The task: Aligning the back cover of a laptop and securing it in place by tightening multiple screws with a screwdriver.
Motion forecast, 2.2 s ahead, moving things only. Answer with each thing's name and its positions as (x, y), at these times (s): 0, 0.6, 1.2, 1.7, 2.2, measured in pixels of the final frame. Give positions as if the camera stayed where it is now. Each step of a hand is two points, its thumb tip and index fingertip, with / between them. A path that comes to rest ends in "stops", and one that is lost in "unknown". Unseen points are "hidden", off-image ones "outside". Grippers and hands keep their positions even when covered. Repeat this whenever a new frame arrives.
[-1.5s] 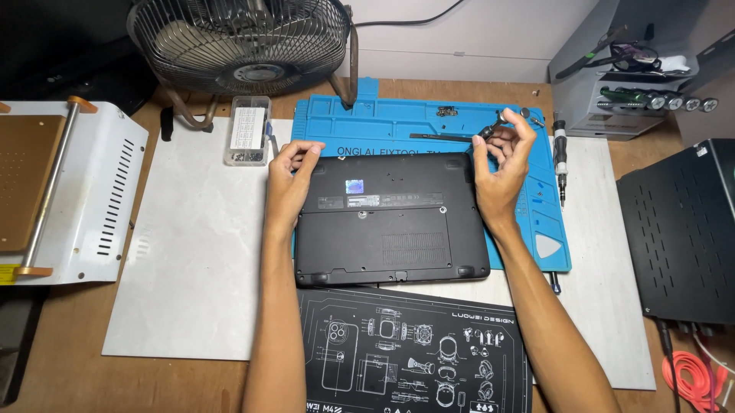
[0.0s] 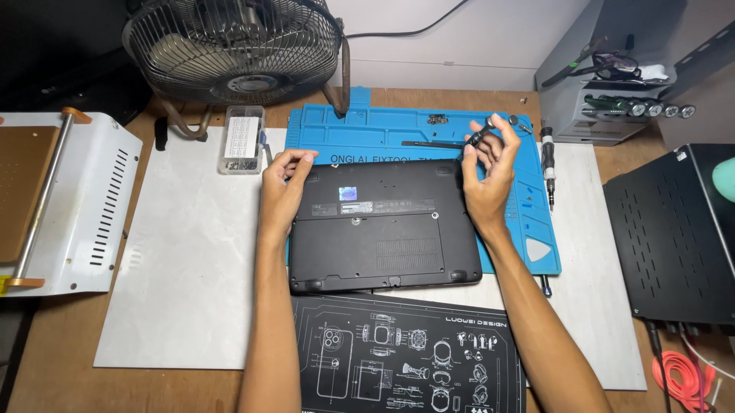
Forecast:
black screwdriver with silver cap: (478, 135) (479, 137) (471, 140) (359, 254) (354, 265)
right hand: (469, 147)/(494, 116) (473, 147)/(501, 119) (460, 149)/(493, 120) (357, 267)/(347, 259) (353, 274)/(352, 272)

